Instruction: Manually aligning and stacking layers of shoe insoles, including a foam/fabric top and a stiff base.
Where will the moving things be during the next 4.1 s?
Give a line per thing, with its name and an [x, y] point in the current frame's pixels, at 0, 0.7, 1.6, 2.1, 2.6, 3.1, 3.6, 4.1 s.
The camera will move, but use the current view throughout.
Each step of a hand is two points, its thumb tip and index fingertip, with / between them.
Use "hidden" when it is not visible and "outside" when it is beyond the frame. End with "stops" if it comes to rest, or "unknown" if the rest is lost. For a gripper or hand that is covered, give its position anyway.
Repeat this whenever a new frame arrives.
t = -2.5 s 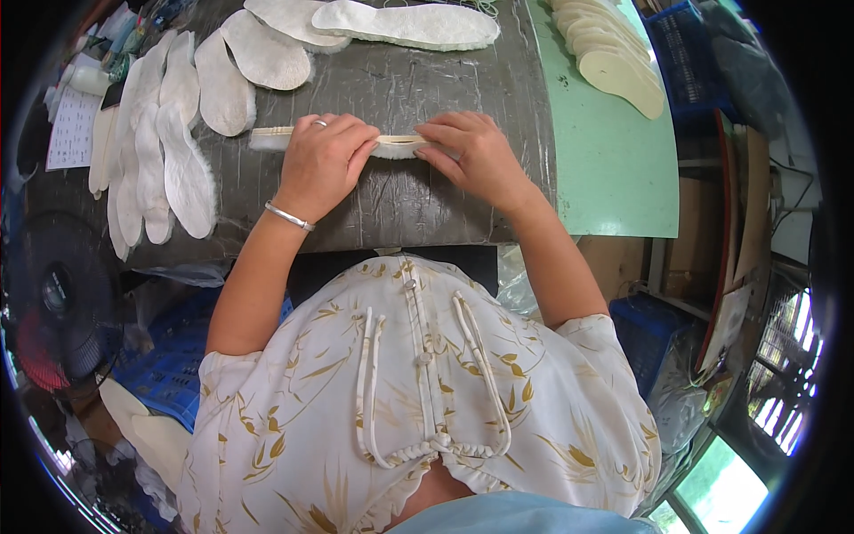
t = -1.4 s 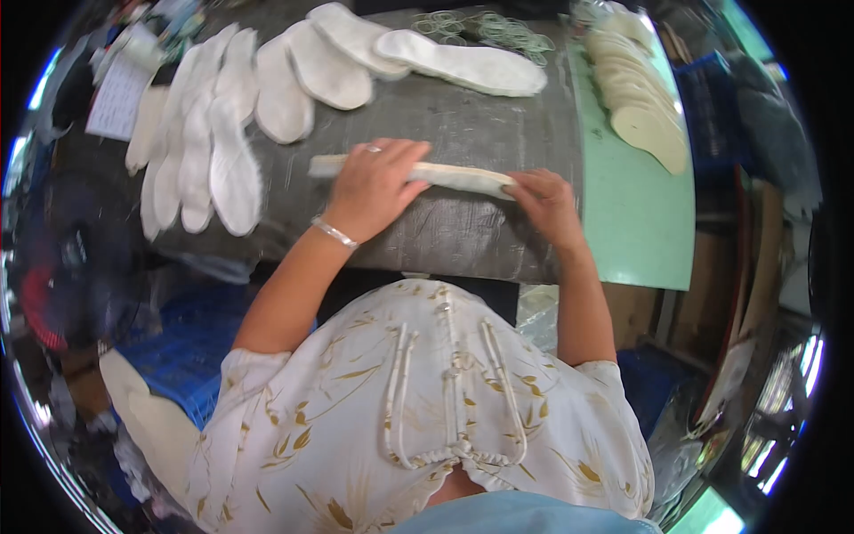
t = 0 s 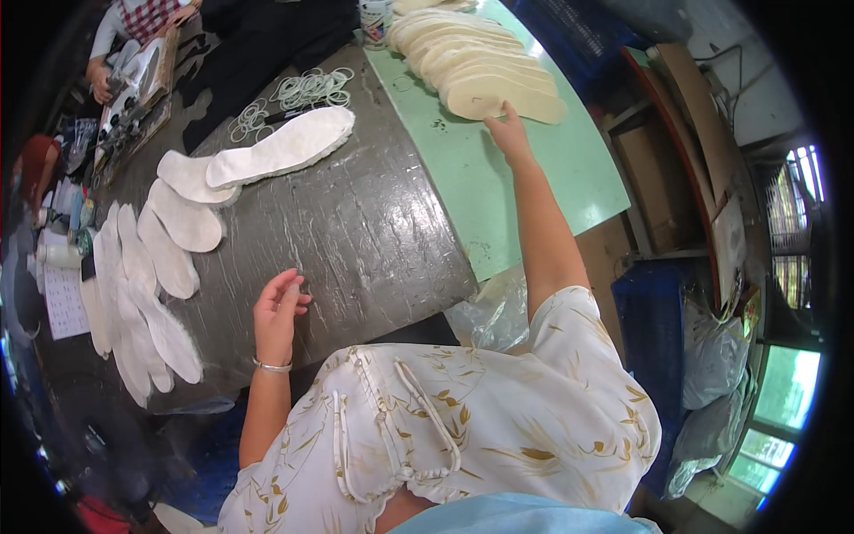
white fleece insole layer: [283, 148] [279, 147] [258, 92] [336, 265] [329, 262] stops
stiff beige insole base: hidden hidden hidden hidden outside outside outside [155, 509]
left hand: [294, 284]/[295, 269] [278, 323]/[273, 309] [256, 202]/[251, 198] [248, 254]/[241, 240] [211, 444]/[199, 444] outside unknown
right hand: [488, 118]/[510, 103] [320, 151]/[320, 148] [284, 53]/[287, 52] [409, 280]/[387, 274] [403, 262]/[382, 265] [359, 246]/[348, 245] [331, 269]/[318, 270] [165, 526]/[125, 492]

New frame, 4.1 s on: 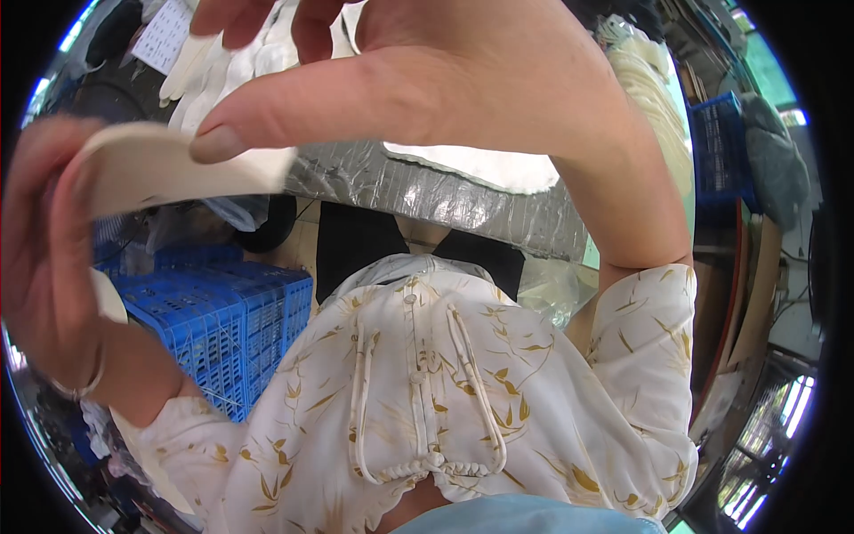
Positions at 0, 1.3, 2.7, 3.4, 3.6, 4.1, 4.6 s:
stiff beige insole base: [173, 171] [515, 92] [461, 149] [461, 143] stops
left hand: [66, 167]/[82, 140] [367, 113]/[368, 109] [388, 157]/[386, 160] [382, 158]/[381, 160] [383, 157]/[381, 161] [402, 177]/[407, 118] [401, 179]/[409, 134]
right hand: [247, 130]/[261, 24] [611, 126]/[612, 122] [597, 181]/[599, 190] [597, 185]/[595, 188] [594, 187]/[592, 187] [596, 188]/[593, 188] [593, 178]/[588, 177]

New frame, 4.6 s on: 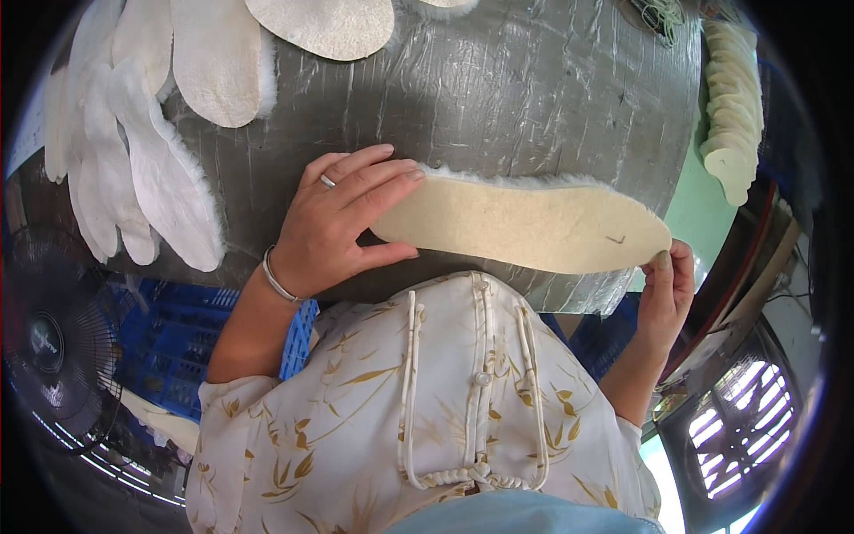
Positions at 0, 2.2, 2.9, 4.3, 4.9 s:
white fleece insole layer: [518, 182] [580, 182] [586, 181] [594, 180] [589, 188]
stiff beige insole base: [518, 223] [525, 211] [577, 217] [590, 223] [586, 222]
left hand: [407, 250]/[413, 180] [563, 245]/[616, 195] [564, 238]/[617, 190] [589, 254]/[614, 180] [587, 239]/[628, 208]
right hand: [665, 256]/[658, 244] [613, 234]/[601, 224] [606, 226]/[596, 220] [620, 240]/[603, 222] [602, 233]/[594, 224]

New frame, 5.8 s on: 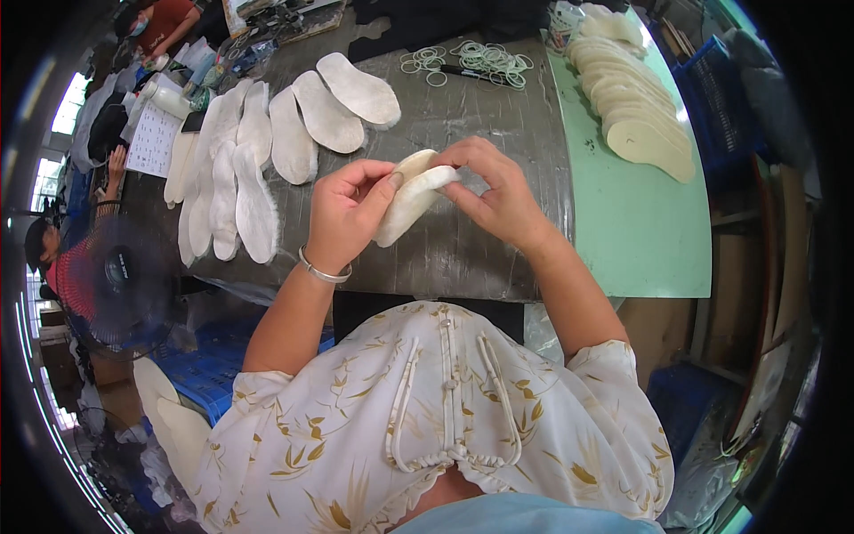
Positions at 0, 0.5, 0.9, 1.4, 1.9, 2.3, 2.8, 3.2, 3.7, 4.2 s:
white fleece insole layer: [411, 204] [347, 251] [368, 264] [350, 196] [357, 188] [364, 193] [348, 202] [326, 204] [323, 203] [326, 191]
stiff beige insole base: [410, 167] [313, 134] [328, 133] [340, 107] [352, 121] [368, 136] [343, 149] [317, 161] [321, 164] [334, 153]
left hand: [391, 178]/[394, 171] [267, 106]/[273, 107] [268, 88]/[275, 84] [311, 122]/[321, 108] [325, 155]/[329, 128] [336, 173]/[340, 145] [326, 191]/[331, 151] [290, 194]/[293, 163] [275, 207]/[267, 171] [252, 177]/[249, 144]
right hand: [443, 190]/[443, 169] [404, 320]/[400, 314] [406, 299]/[383, 297] [377, 187]/[353, 93] [399, 161]/[382, 128] [420, 169]/[400, 135] [386, 176]/[366, 142] [363, 193]/[353, 156] [367, 190]/[353, 160] [385, 202]/[383, 179]

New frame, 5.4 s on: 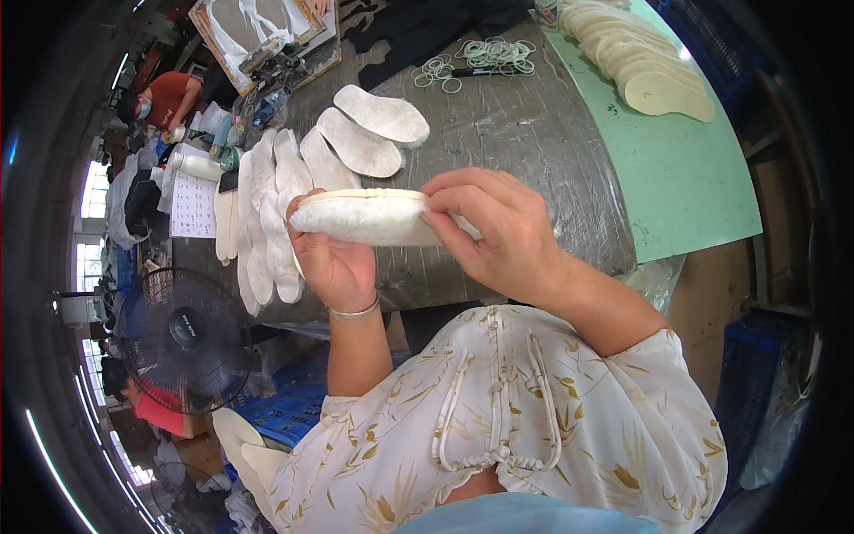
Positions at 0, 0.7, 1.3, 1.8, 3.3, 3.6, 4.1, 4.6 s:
white fleece insole layer: [380, 220] [388, 208] [395, 204] [391, 207] [393, 199] [418, 169] [485, 155] [448, 220]
stiff beige insole base: [378, 194] [388, 177] [397, 174] [397, 178] [395, 169] [424, 154] [470, 132] [452, 206]
left hand: [317, 226]/[302, 198] [303, 210]/[300, 180] [298, 209]/[303, 178] [306, 209]/[297, 184] [302, 204]/[298, 179] [304, 190]/[347, 147] [453, 202]/[448, 180] [448, 220]/[450, 206]
right hand: [435, 215]/[445, 208] [462, 198]/[437, 180] [441, 215]/[452, 193] [447, 215]/[457, 210] [452, 196]/[440, 169] [457, 163]/[450, 156] [497, 174]/[480, 155] [487, 197]/[474, 169]

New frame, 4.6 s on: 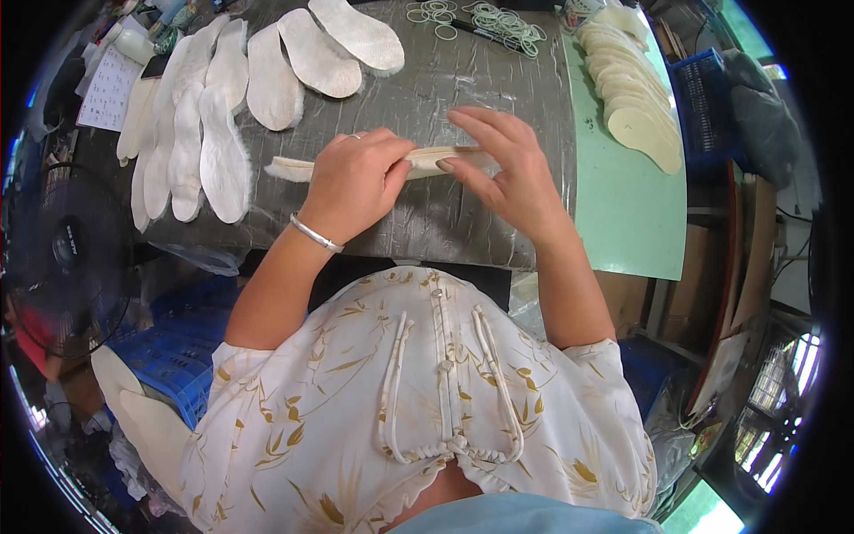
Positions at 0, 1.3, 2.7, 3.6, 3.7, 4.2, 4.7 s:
white fleece insole layer: [407, 166] [372, 183] [327, 144] [381, 172] [377, 183] [367, 189] [376, 188]
stiff beige insole base: [416, 152] [369, 172] [328, 115] [402, 162] [405, 176] [370, 180] [378, 175]
left hand: [404, 165]/[412, 151] [358, 188]/[360, 163] [303, 144]/[302, 115] [382, 176]/[394, 165] [386, 187]/[397, 175] [365, 192]/[364, 170] [366, 184]/[369, 175]
right hand: [462, 157]/[462, 122] [388, 178]/[383, 158] [359, 140]/[350, 122] [485, 174]/[480, 138] [472, 181]/[466, 157] [437, 189]/[436, 176] [394, 185]/[393, 177]

